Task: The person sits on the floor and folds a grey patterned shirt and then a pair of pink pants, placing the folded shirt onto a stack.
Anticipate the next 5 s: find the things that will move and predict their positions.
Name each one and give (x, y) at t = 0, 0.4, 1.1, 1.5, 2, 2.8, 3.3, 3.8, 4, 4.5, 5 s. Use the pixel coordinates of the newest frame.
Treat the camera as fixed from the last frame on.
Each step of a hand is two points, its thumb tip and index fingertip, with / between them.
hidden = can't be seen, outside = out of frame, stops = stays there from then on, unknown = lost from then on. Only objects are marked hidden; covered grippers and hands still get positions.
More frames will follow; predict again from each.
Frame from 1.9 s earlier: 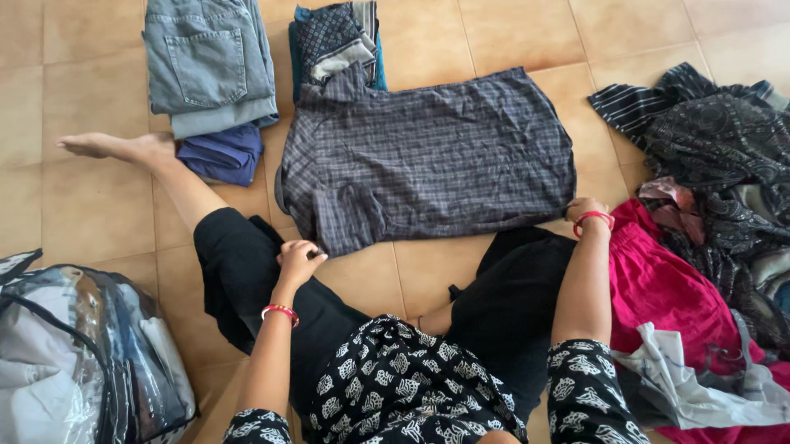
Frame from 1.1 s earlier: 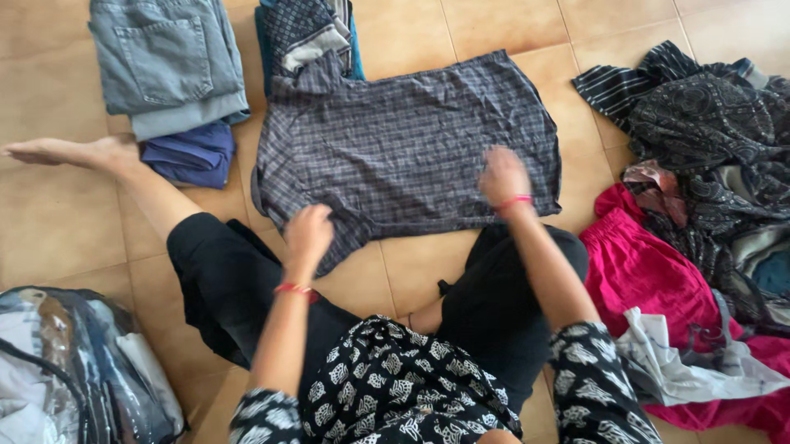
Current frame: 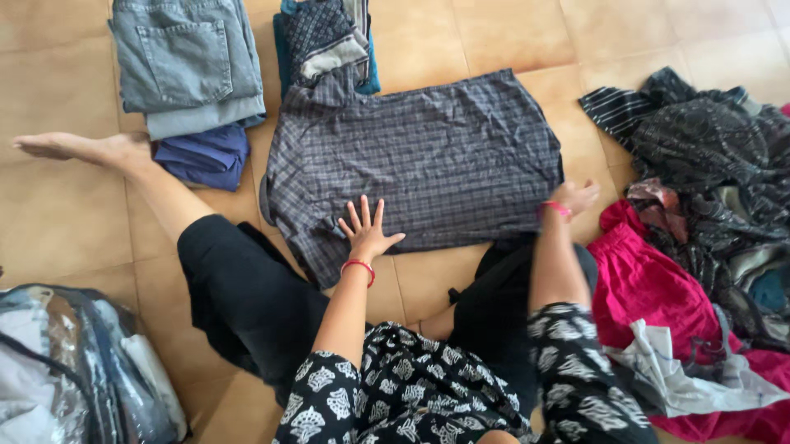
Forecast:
left hand: (404, 235)/(380, 198) (402, 238)/(378, 200) (401, 240)/(376, 203) (400, 241)/(375, 203) (406, 237)/(382, 202) (486, 216)/(473, 177) (486, 217)/(469, 179) (485, 220)/(468, 183) stops
right hand: (575, 176)/(590, 171) (498, 206)/(488, 194) (501, 191)/(485, 184) (501, 201)/(483, 190) (501, 196)/(497, 190) (485, 192)/(501, 194) (483, 193)/(500, 195) (485, 188)/(498, 196) (483, 186)/(498, 193) (481, 186)/(495, 193) (503, 184)/(499, 183)

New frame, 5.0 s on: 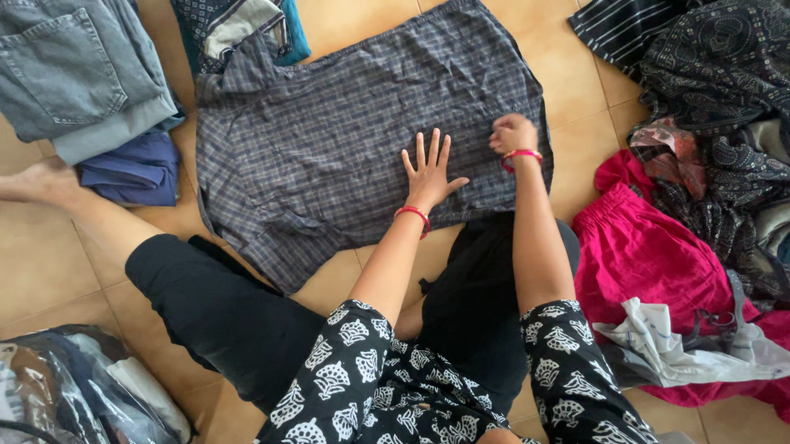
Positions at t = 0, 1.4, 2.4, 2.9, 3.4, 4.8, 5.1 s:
grey plaid shirt: (372, 139) (369, 135) (369, 139) (368, 144) (363, 143) (357, 146) (356, 146)
left hand: (468, 182)/(447, 136) (442, 133)/(439, 133) (439, 133)/(432, 127) (436, 137)/(429, 128) (432, 138)/(425, 131) stops
right hand: (497, 126)/(493, 124) (453, 135)/(451, 129) (512, 138)/(520, 137) (475, 145)/(489, 134) (472, 138)/(493, 136) stops

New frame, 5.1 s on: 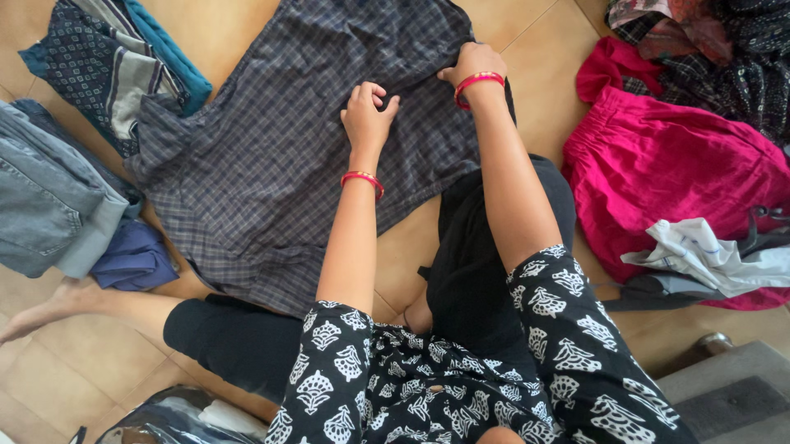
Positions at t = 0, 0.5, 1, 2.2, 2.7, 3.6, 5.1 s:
left hand: (396, 99)/(381, 97) (391, 97)/(381, 90) (426, 124)/(407, 86) (341, 194)/(304, 175) (330, 201)/(310, 182) (311, 288)/(309, 288) (299, 281)/(274, 267)
right hand: (440, 76)/(466, 63) (442, 73)/(467, 60) (441, 65)/(466, 52) (382, 156)/(367, 118) (475, 95)/(486, 69) (476, 148)/(479, 133) (500, 43)/(509, 30)

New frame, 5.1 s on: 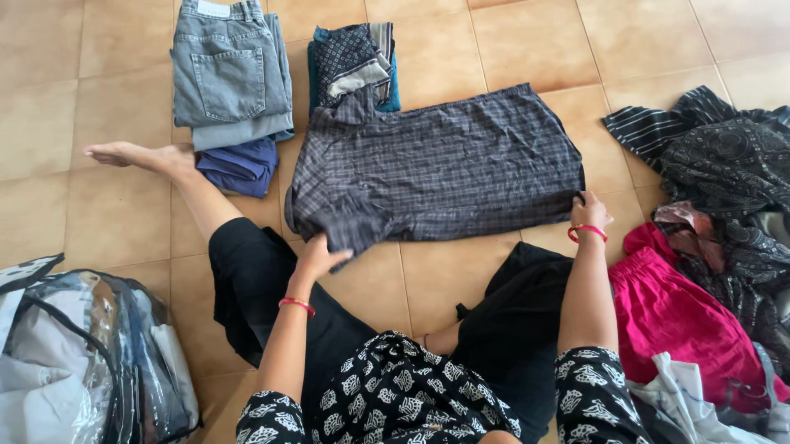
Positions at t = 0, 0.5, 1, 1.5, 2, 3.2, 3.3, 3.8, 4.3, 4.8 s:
grey plaid shirt: (438, 170) (444, 168) (443, 167) (443, 177) (437, 179) (404, 176) stops
left hand: (347, 253)/(334, 232) (332, 212)/(327, 204) (319, 217)/(316, 220) (327, 236)/(319, 243) (330, 242)/(323, 244) (319, 250)/(307, 238) (317, 245)/(307, 236) (312, 249)/(308, 233) (310, 244)/(303, 243) (306, 242)/(298, 238)
right hand: (573, 190)/(577, 189) (576, 186)/(577, 182) (568, 176)/(578, 179) (573, 180)/(584, 195) (565, 185)/(579, 182) (386, 160)/(390, 162) (391, 157)/(396, 157) (367, 217)/(372, 194) (541, 177)/(552, 178) (562, 206)/(570, 196)

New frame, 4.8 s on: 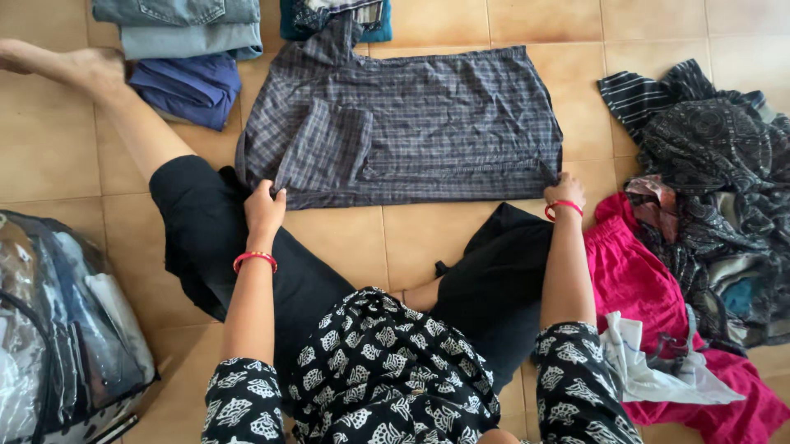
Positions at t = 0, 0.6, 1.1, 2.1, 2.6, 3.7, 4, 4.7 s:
grey plaid shirt: (401, 131) (408, 129) (416, 136) (411, 133) (414, 137) (424, 133) (424, 133) (418, 158)
left hand: (283, 189)/(272, 183) (281, 192)/(270, 189) (296, 202)/(283, 179) (368, 166)/(350, 138) (373, 170)/(355, 139) (321, 90)/(296, 63) (293, 72)/(271, 58) (274, 133)/(277, 125)
right hand: (550, 180)/(558, 171) (537, 169)/(551, 162) (559, 170)/(557, 172) (536, 161)/(571, 148) (552, 164)/(568, 148) (529, 81)/(560, 60) (536, 80)/(549, 51) (552, 129)/(554, 118)

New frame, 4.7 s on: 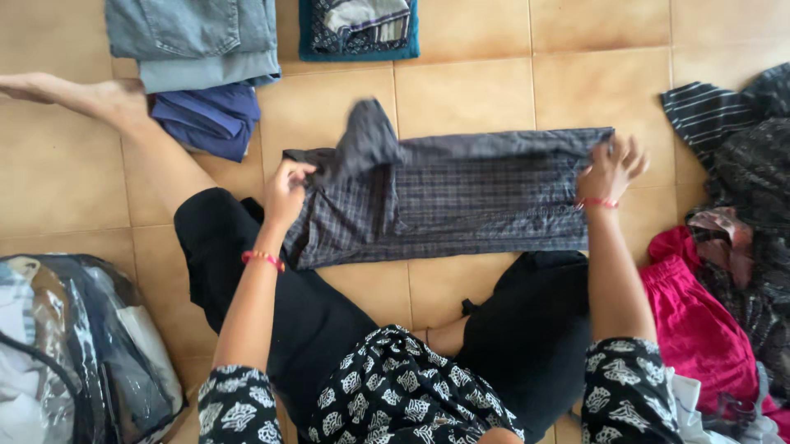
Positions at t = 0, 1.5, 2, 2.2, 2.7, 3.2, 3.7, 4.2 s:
grey plaid shirt: (444, 200) (435, 214) (431, 211) (431, 211) (431, 211) (442, 214) (442, 216) (454, 220)
left hand: (296, 184)/(298, 178) (303, 176)/(296, 159) (290, 188)/(270, 167) (308, 213)/(285, 190) (326, 243)/(319, 226) (356, 196)/(341, 180) stops
right hand: (594, 167)/(597, 156) (343, 253)/(347, 226) (333, 257)/(341, 221) (368, 228)/(373, 210) (550, 227)/(551, 220) (585, 195)/(592, 180) (589, 173)/(588, 167) (562, 173)/(576, 156)

